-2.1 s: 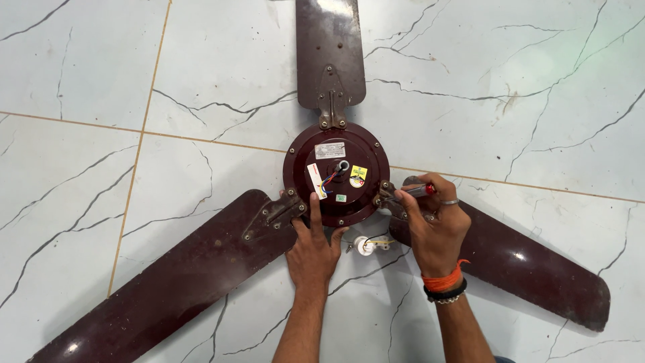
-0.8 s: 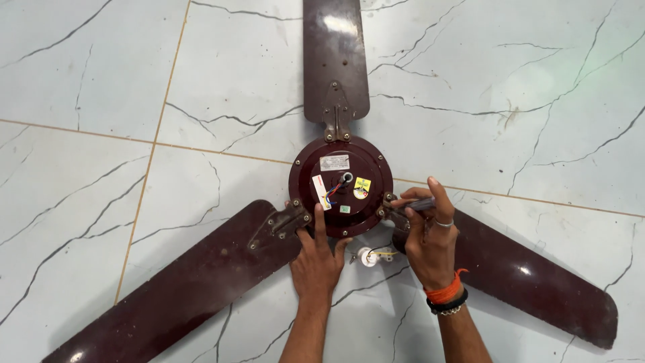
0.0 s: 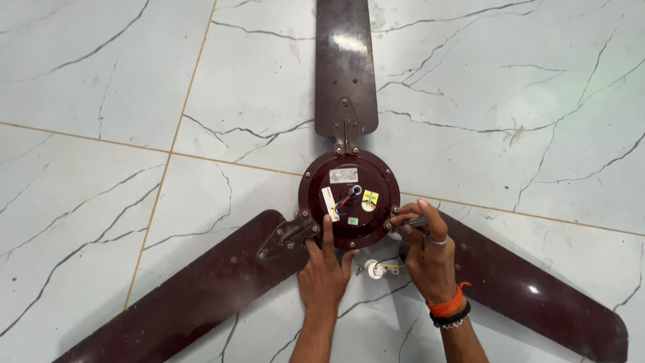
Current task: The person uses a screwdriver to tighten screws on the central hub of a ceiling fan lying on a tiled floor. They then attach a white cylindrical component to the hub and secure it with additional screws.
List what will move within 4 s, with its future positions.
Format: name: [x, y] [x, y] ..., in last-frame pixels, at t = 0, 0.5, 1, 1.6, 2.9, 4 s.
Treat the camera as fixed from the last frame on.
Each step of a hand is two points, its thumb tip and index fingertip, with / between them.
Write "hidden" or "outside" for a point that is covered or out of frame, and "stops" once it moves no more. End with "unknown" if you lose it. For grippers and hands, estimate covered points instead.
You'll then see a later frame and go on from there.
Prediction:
right hand: [412, 226]/[419, 200] [403, 222]/[424, 201] [398, 221]/[428, 203] [401, 223]/[421, 205] [405, 219]/[439, 202] [411, 221]/[428, 201]

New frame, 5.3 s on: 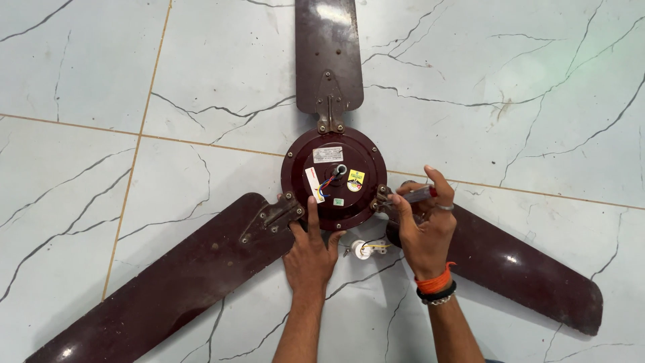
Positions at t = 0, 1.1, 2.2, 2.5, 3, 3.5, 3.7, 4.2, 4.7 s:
screwdriver with clear handle and red cap: [412, 196] [407, 198] [407, 202] [402, 195] [403, 195] [406, 201] [406, 200] [387, 220] [343, 271]
right hand: [397, 196]/[427, 167] [398, 199]/[412, 178] [393, 198]/[414, 189] [398, 205]/[407, 175] [398, 205]/[411, 172] [394, 200]/[409, 171] [392, 199]/[409, 178] [385, 220]/[378, 215] [357, 276]/[344, 255]

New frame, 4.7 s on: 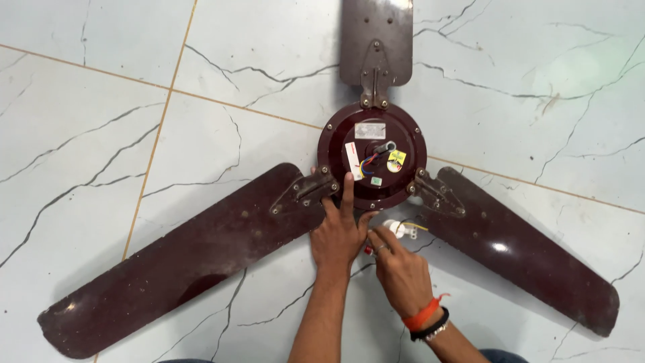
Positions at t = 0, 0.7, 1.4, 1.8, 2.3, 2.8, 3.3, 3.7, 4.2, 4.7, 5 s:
screwdriver with clear handle and red cap: [371, 249] [396, 245] [444, 209] [438, 207] [480, 215] [455, 216] [449, 211] [441, 211] [441, 211] [448, 204] [447, 203]
white cylindrical capacitor with wires: [397, 229] [397, 229] [397, 229] [397, 229] [399, 210] [399, 212] [397, 210] [400, 215] [404, 216] [412, 202] [409, 201]
left hand: [378, 210]/[346, 173] [377, 207]/[345, 171] [382, 249]/[359, 209] [405, 242]/[399, 208] [395, 211]/[385, 188] [391, 202]/[376, 177] [388, 202]/[389, 185] [391, 206]/[392, 189] [395, 212]/[395, 191] [369, 176]/[357, 153] [398, 142]/[389, 128]
right hand: [385, 255]/[373, 233] [408, 244]/[387, 225] [431, 200]/[427, 190] [424, 201]/[420, 191] [453, 195]/[454, 188] [421, 209]/[422, 206] [414, 206]/[428, 194] [417, 210]/[418, 190] [417, 207]/[418, 187] [429, 193]/[426, 176] [425, 194]/[424, 177]

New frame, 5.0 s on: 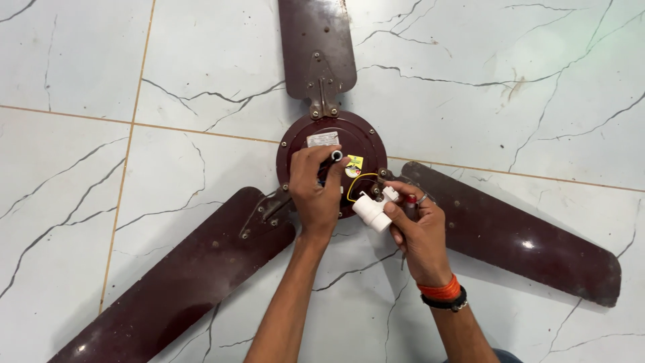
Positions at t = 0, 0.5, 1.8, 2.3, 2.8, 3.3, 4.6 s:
screwdriver with clear handle and red cap: [409, 211] [408, 211] [374, 169] [376, 168] [373, 164] [376, 166] [412, 178]
white cylindrical capacitor with wires: [372, 212] [369, 212] [342, 181] [341, 178] [339, 176] stops
left hand: [350, 157]/[339, 144] [338, 157]/[339, 143] [343, 163]/[346, 148] [337, 161]/[345, 147] [362, 195]/[344, 151] [357, 181]/[339, 150] [355, 178]/[330, 154]
right hand: [385, 204]/[386, 186] [383, 204]/[383, 187] [350, 170]/[348, 153] [351, 166]/[353, 151] [350, 166]/[353, 150] [353, 166]/[353, 151] [398, 165]/[391, 171]

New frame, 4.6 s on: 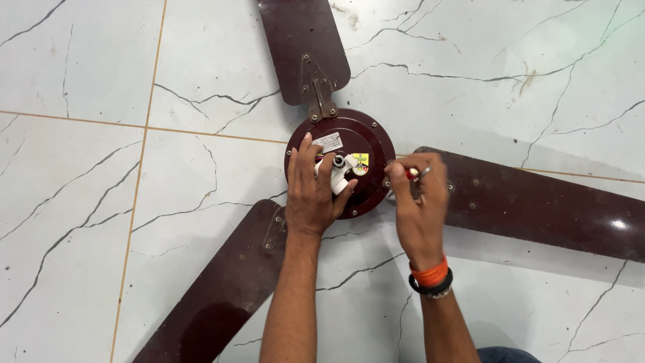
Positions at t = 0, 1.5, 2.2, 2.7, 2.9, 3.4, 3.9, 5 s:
screwdriver with clear handle and red cap: [411, 176] [382, 196] [382, 198] [377, 197] [379, 196] [378, 197] [375, 199] [372, 194]
right hand: [395, 164]/[391, 170] [395, 208]/[395, 195] [382, 209]/[383, 192] [378, 207]/[381, 196] [378, 197]/[386, 194] [374, 199]/[383, 195] [365, 206]/[381, 192] [376, 192]/[378, 192]

